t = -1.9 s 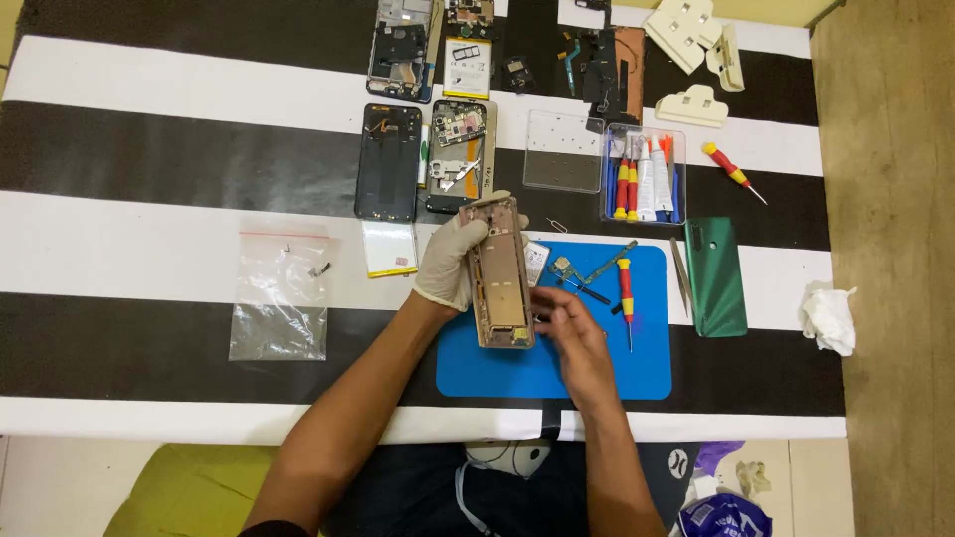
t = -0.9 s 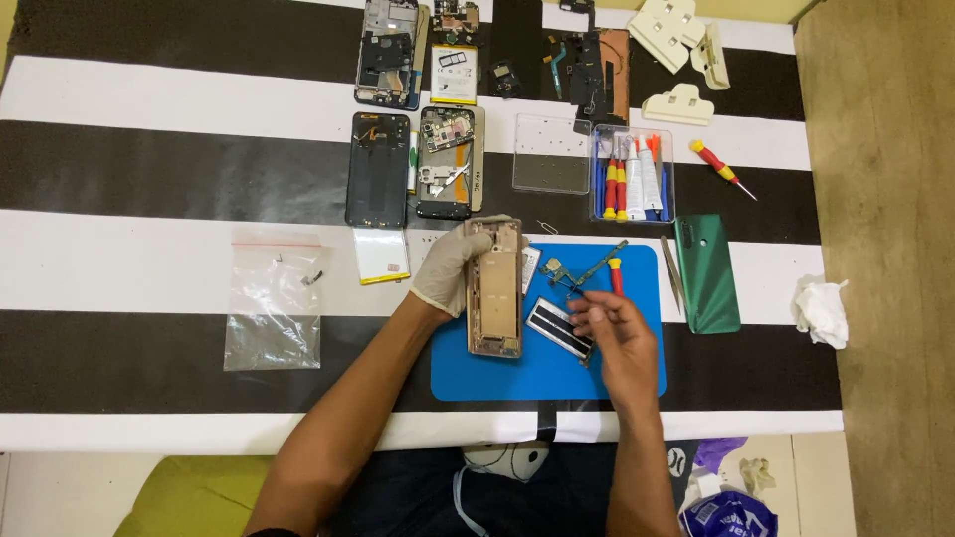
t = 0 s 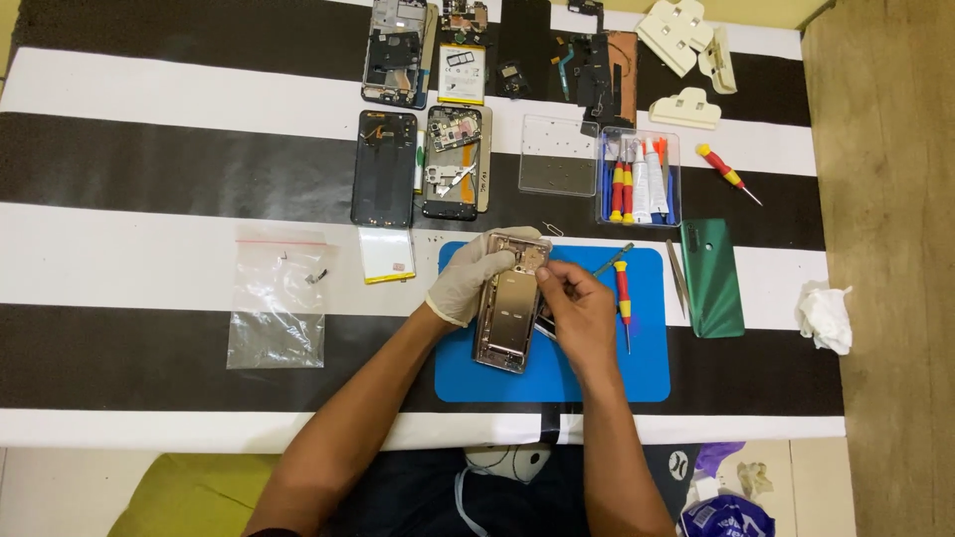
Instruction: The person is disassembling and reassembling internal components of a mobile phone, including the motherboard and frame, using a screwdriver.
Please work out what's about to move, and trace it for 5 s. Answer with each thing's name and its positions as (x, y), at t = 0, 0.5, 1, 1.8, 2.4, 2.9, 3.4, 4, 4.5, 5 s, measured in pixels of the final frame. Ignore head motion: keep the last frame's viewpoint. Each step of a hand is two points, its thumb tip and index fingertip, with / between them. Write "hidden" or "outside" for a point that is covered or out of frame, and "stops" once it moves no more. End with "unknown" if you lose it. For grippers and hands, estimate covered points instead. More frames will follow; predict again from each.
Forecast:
green L-shaped motherboard: (603, 265) (603, 265) (603, 265) (603, 265) (603, 265) (590, 279) (623, 286) (563, 282) (566, 282) (515, 266)
left hand: (523, 252)/(537, 224) (513, 251)/(520, 241) (511, 252)/(517, 244) (484, 232)/(497, 223) (490, 233)/(501, 226) (499, 238)/(505, 226) (501, 242)/(507, 226) (503, 241)/(506, 220) (513, 246)/(506, 225) (503, 243)/(506, 221)
right hand: (539, 268)/(533, 268) (545, 266)/(539, 268) (558, 275)/(557, 265) (641, 319)/(634, 312) (600, 287)/(582, 278) (607, 281)/(591, 279) (632, 253)/(616, 246) (603, 264)/(605, 251) (561, 286)/(570, 274) (514, 274)/(527, 264)

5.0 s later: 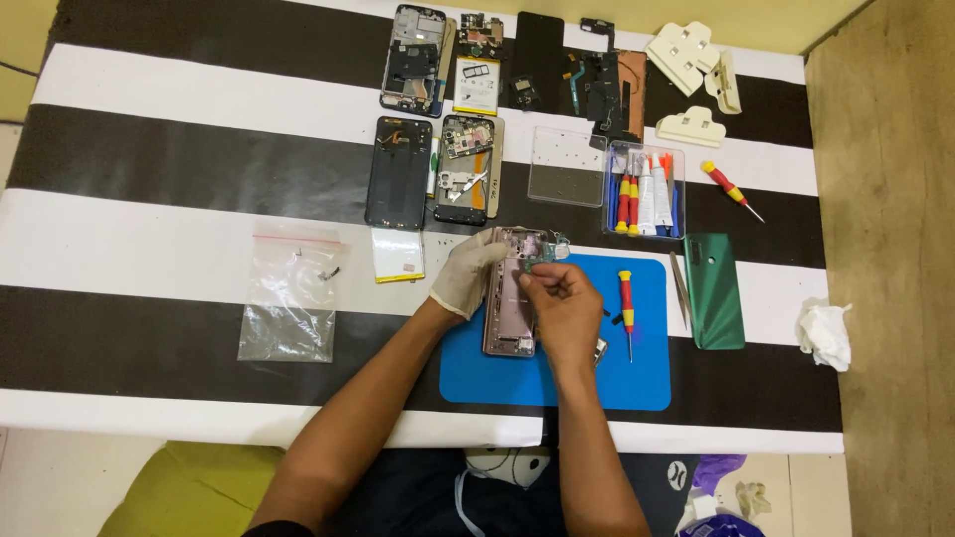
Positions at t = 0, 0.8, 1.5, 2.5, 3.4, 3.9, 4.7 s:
left hand: (511, 248)/(515, 228) (514, 252)/(522, 226) (515, 245)/(519, 225) (523, 253)/(525, 233) (528, 254)/(531, 232) (530, 254)/(530, 234) (531, 253)/(533, 241)
right hand: (522, 278)/(535, 269) (513, 272)/(513, 263) (529, 275)/(530, 265) (541, 269)/(545, 243) (539, 265)/(540, 252) (536, 269)/(541, 253) (541, 271)/(548, 251)

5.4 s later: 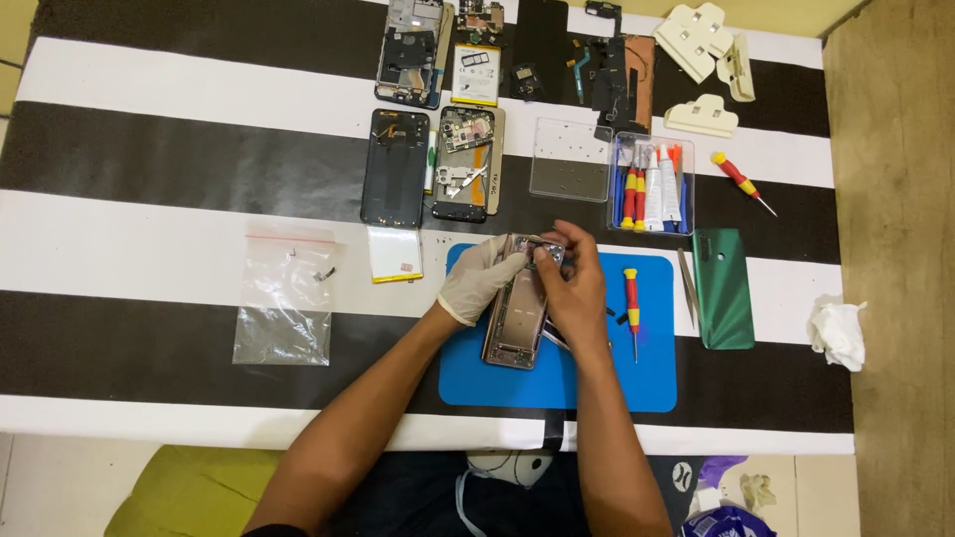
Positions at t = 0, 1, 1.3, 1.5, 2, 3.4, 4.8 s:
left hand: (537, 254)/(537, 237) (526, 257)/(536, 245) (532, 259)/(540, 251) (533, 259)/(542, 254) (535, 259)/(542, 256) (532, 256)/(542, 257) (521, 275)/(519, 254)
right hand: (538, 251)/(558, 225) (528, 251)/(531, 242) (525, 254)/(523, 240) (520, 253)/(522, 238) (532, 264)/(533, 235) (537, 257)/(532, 242) (531, 260)/(536, 247)

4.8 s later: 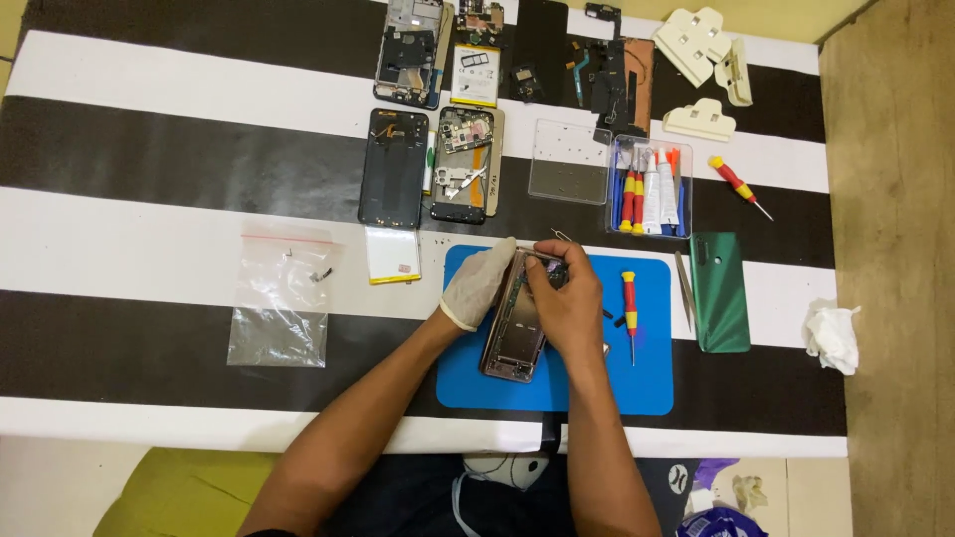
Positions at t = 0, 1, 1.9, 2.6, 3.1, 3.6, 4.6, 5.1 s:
red and yellow screwdriver: (630, 306) (630, 306) hidden (652, 297) (609, 252) (592, 246) stops
left hand: (520, 275)/(517, 254) (525, 253)/(534, 272) (519, 247)/(523, 252) (499, 265)/(512, 245) (506, 242)/(517, 236) (521, 239)/(525, 245) (527, 249)/(533, 256) (528, 248)/(532, 263)
right hand: (531, 261)/(536, 248) (527, 267)/(526, 254) (591, 293)/(592, 276) (642, 317)/(650, 318) (579, 269)/(652, 219) (565, 254)/(648, 220) (557, 257)/(632, 226) (560, 259)/(635, 230)

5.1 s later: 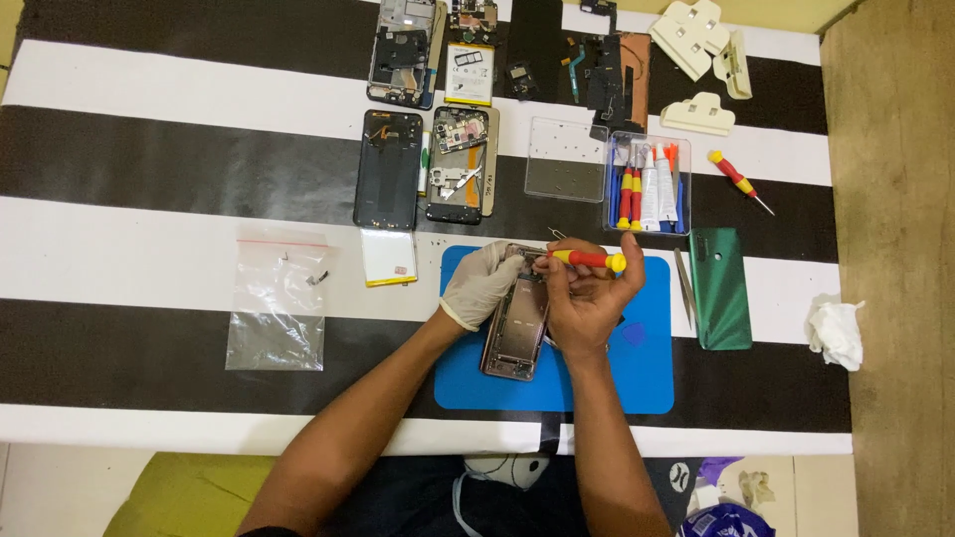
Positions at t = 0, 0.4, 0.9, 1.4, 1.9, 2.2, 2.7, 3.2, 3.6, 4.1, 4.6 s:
red and yellow screwdriver: (577, 258) (578, 259) (582, 261) (577, 261) (587, 271) (615, 280) (603, 310) stops
left hand: (523, 251)/(528, 265) (524, 253)/(531, 253) (522, 256)/(531, 253) (521, 254)/(529, 255) (521, 268)/(534, 255) (519, 259)/(531, 254) (518, 256)/(535, 252) (519, 251)/(535, 251) (519, 252)/(530, 240) (517, 276)/(535, 252) (519, 268)/(535, 256)
right hand: (554, 262)/(630, 232) (556, 262)/(631, 232) (558, 263)/(639, 234) (553, 265)/(632, 232) (558, 271)/(642, 240) (588, 292)/(672, 262) (606, 288)/(624, 271) (522, 281)/(528, 280) (522, 276)/(526, 275) (545, 263)/(557, 247) (530, 270)/(541, 230)

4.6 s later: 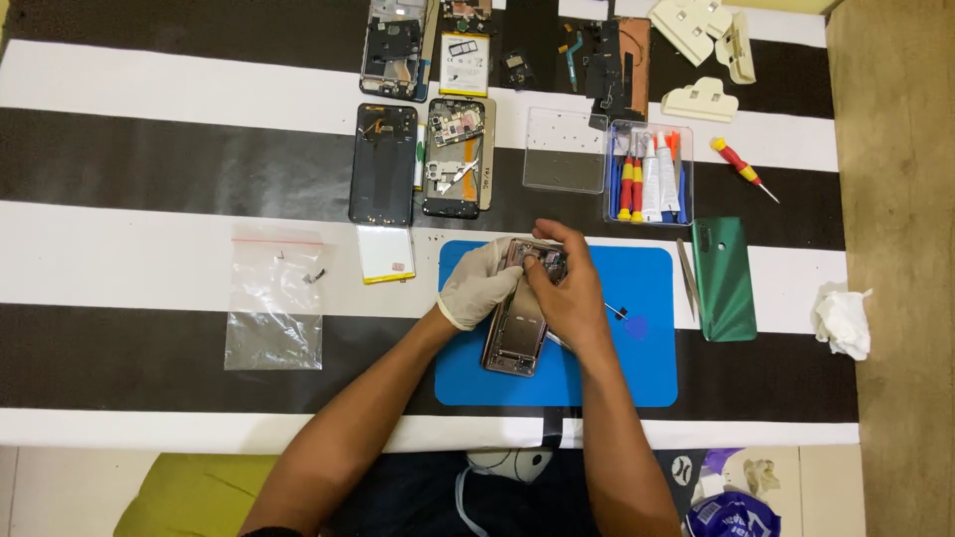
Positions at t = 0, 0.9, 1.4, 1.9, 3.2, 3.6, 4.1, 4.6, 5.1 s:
right hand: (529, 264)/(539, 223) (526, 267)/(533, 229) (524, 270)/(535, 230) (529, 273)/(535, 232) (528, 270)/(529, 242) (530, 267)/(528, 243) (531, 269)/(530, 247) (533, 280)/(542, 244) (523, 287)/(544, 243)

